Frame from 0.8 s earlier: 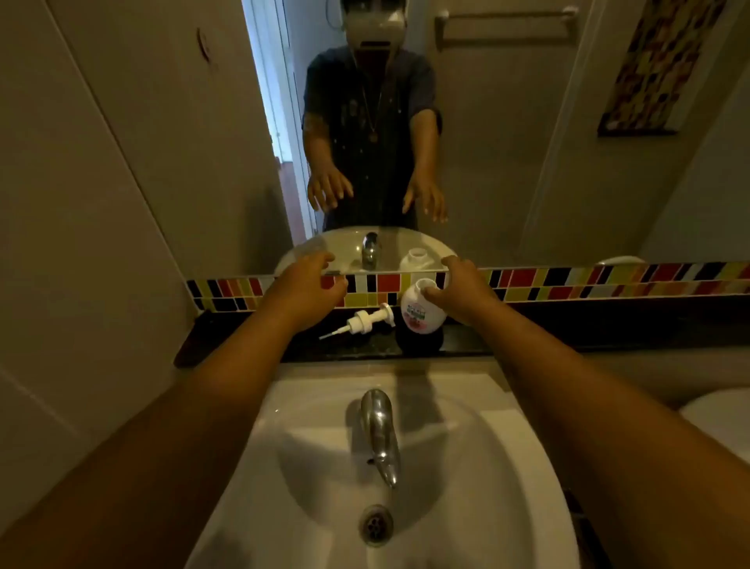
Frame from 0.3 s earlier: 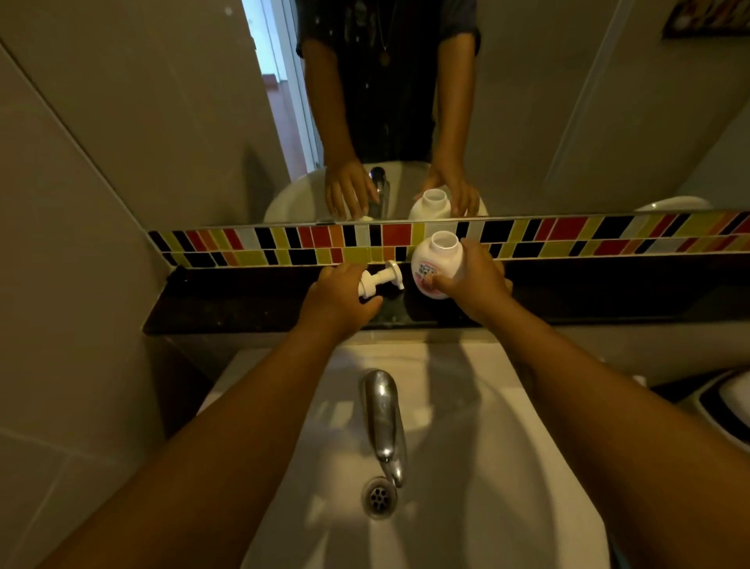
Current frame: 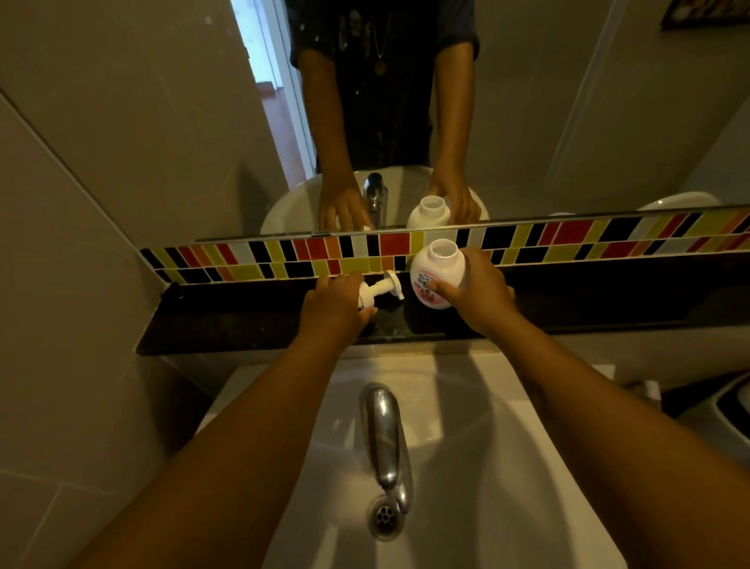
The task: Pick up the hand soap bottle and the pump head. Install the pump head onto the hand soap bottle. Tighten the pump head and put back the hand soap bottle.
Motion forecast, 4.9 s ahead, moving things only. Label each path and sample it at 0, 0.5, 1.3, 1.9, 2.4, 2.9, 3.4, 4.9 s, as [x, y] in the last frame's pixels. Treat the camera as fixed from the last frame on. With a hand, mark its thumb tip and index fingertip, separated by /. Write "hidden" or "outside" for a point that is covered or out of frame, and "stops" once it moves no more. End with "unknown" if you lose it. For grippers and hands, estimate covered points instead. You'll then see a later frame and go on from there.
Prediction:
white hand soap bottle with pink label: [437, 277] [437, 277] [435, 283] [435, 288] [421, 294] stops
white soap pump head: [376, 291] [377, 240] [431, 203] [438, 243] [423, 250] stops
left hand: [375, 308]/[360, 284] [386, 256]/[373, 242] [440, 223]/[418, 209] [439, 264]/[434, 232] [418, 298]/[415, 262] [417, 294]/[409, 259] [418, 295]/[410, 261] [419, 296]/[413, 264]
right hand: [426, 281]/[449, 257] [427, 282]/[450, 258] [424, 294]/[448, 263] [422, 294]/[443, 262] [431, 282]/[430, 240] [420, 285]/[434, 261] [420, 303]/[433, 263] [414, 275]/[419, 251]

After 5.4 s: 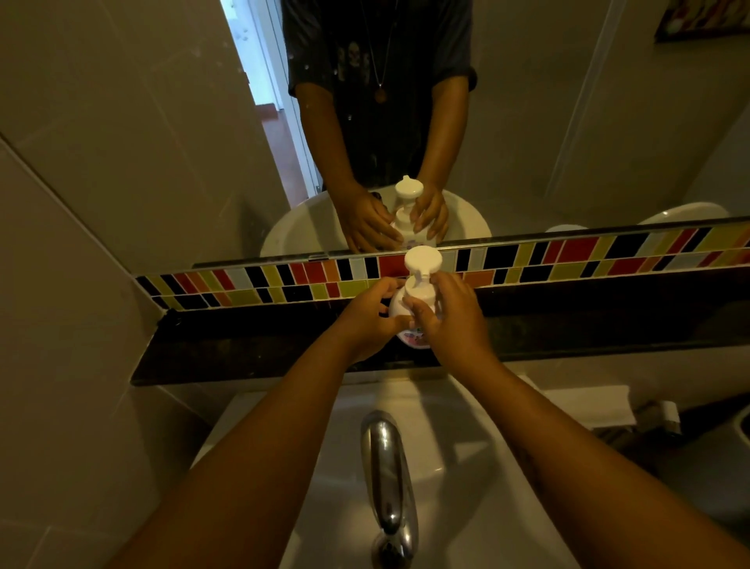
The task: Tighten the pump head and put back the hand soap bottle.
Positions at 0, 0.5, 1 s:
white soap pump head: [422, 275] [402, 268] [404, 273]
left hand: [416, 318]/[410, 286] [403, 322]/[398, 283] [399, 321]/[396, 285]
right hand: [407, 299]/[421, 279] [392, 275]/[403, 236] [393, 285]/[410, 241]

